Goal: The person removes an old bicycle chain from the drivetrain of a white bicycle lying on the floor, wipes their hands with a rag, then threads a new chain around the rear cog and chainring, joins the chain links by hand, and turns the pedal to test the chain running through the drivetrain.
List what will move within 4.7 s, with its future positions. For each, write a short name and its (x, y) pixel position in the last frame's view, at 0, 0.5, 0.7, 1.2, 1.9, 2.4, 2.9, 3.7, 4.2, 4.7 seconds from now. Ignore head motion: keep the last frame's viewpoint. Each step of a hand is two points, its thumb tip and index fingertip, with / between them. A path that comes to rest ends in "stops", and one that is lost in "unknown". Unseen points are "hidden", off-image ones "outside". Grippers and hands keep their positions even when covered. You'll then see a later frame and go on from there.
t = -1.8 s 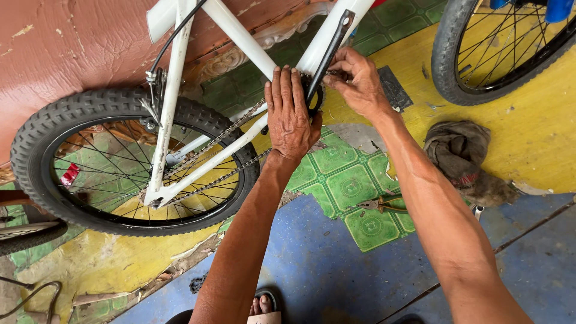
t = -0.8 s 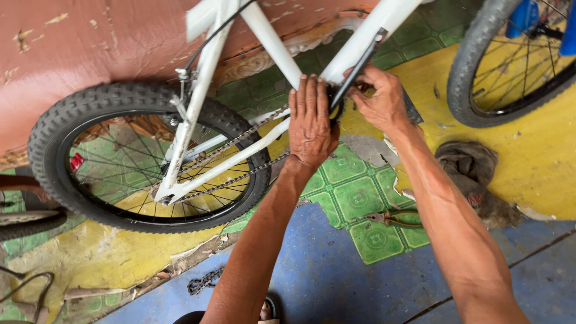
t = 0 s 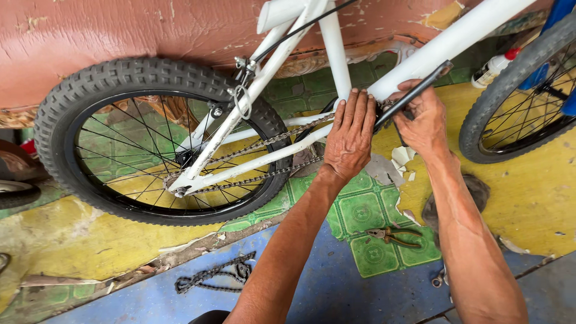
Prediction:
bicycle chain loop: (292, 132) (293, 132) (292, 131) (278, 138) (315, 164) (277, 134) (278, 135) (314, 162) stops
left hand: (362, 133)/(370, 97) (358, 132)/(370, 98) (358, 131)/(369, 99) (352, 122)/(368, 101) (357, 102)/(365, 95) (361, 101)/(368, 96) (360, 103)/(369, 95) (355, 97)/(366, 96) (358, 97)/(366, 96) (358, 101)/(371, 98)
right hand: (394, 109)/(401, 87) (392, 110)/(398, 93) (391, 112)/(393, 96) (386, 111)/(386, 96) (385, 110)/(382, 99) (388, 113)/(381, 100) (387, 114)/(383, 100) (378, 105)/(381, 98) (387, 111)/(384, 99) (388, 111)/(387, 96)

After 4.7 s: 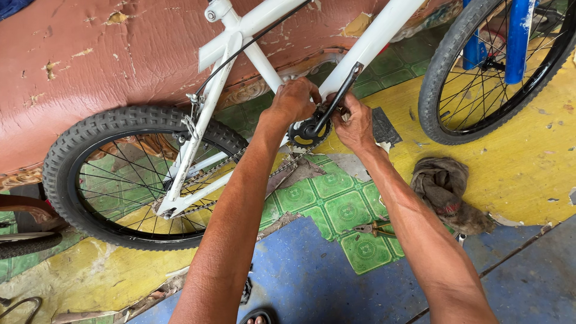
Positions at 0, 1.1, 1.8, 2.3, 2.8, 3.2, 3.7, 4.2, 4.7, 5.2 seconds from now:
bicycle chain loop: (279, 171) (274, 175) (268, 180) (276, 174) (254, 143) (257, 141) (252, 144) stops
left hand: (307, 108)/(319, 103) (311, 109)/(313, 103) (307, 108)/(308, 100) (314, 110)/(310, 94) (324, 101)/(320, 90) (325, 99)/(325, 91) (328, 105)/(322, 91) (317, 106)/(315, 98) (319, 109)/(315, 98) (324, 109)/(318, 95)
right hand: (334, 112)/(328, 99) (332, 109)/(328, 101) (330, 108)/(330, 101) (333, 111)/(334, 104) (355, 138)/(359, 135) (366, 162)/(371, 160) (370, 168)/(375, 165) stops

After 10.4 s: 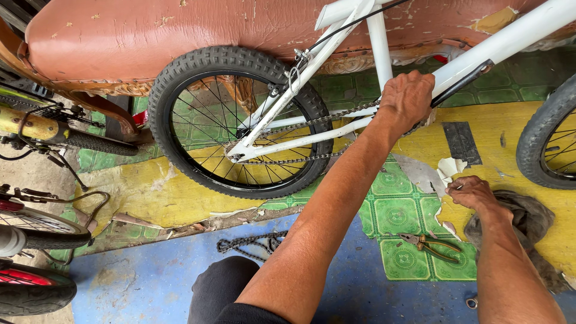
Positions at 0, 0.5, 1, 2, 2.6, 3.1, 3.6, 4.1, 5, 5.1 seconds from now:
bicycle chain loop: (331, 118) (330, 117) (326, 118) (318, 120) (315, 123) (320, 121) (316, 123) (313, 124) (322, 122) (322, 122)
dirty gray-brown rag: (525, 223) (525, 223) (505, 231) (517, 226) stops
left hand: (425, 96)/(425, 86) (423, 100)/(423, 87) (410, 108)/(406, 89) (401, 100)/(402, 89) (393, 103)/(404, 93) (394, 99)/(410, 83) (382, 102)/(394, 89) (372, 106)/(389, 89) (388, 118)/(409, 96) (387, 119)/(409, 96)
right hand: (440, 188)/(447, 188) (441, 187)/(447, 186) (515, 211)/(526, 208) (459, 152)/(466, 149) (419, 109)/(417, 105) (417, 114)/(418, 104) (419, 113)/(421, 104) (426, 111)/(425, 106) stops

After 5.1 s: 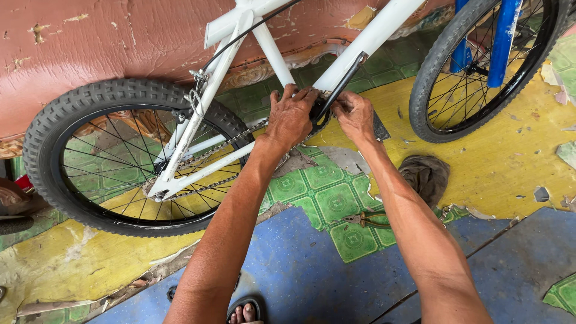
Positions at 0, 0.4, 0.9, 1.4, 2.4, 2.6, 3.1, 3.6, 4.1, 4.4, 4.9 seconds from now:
bicycle chain loop: (245, 134) (261, 164) (253, 129) stops
left hand: (302, 118)/(315, 93) (277, 95)/(285, 73) (260, 97)/(257, 83) (237, 74)/(237, 58) (208, 65)/(202, 49) (200, 66)/(197, 51) (193, 69)/(191, 54) (196, 69)/(194, 54) (200, 73)/(196, 54) (203, 74)/(200, 56) (204, 74)/(201, 57)

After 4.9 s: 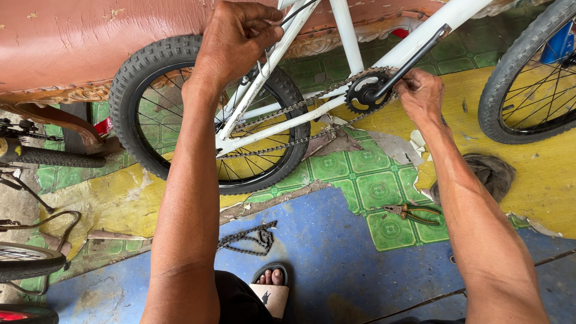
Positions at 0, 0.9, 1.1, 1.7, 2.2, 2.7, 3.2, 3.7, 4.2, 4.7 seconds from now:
left hand: (280, 30)/(280, 12) (283, 32)/(282, 16) (283, 34)/(283, 17) (284, 35)/(286, 20) (285, 35)/(285, 21) (287, 38)/(287, 24) (290, 38)/(289, 24) (294, 40)/(294, 24) (294, 41)/(296, 28) (295, 42)/(298, 30)

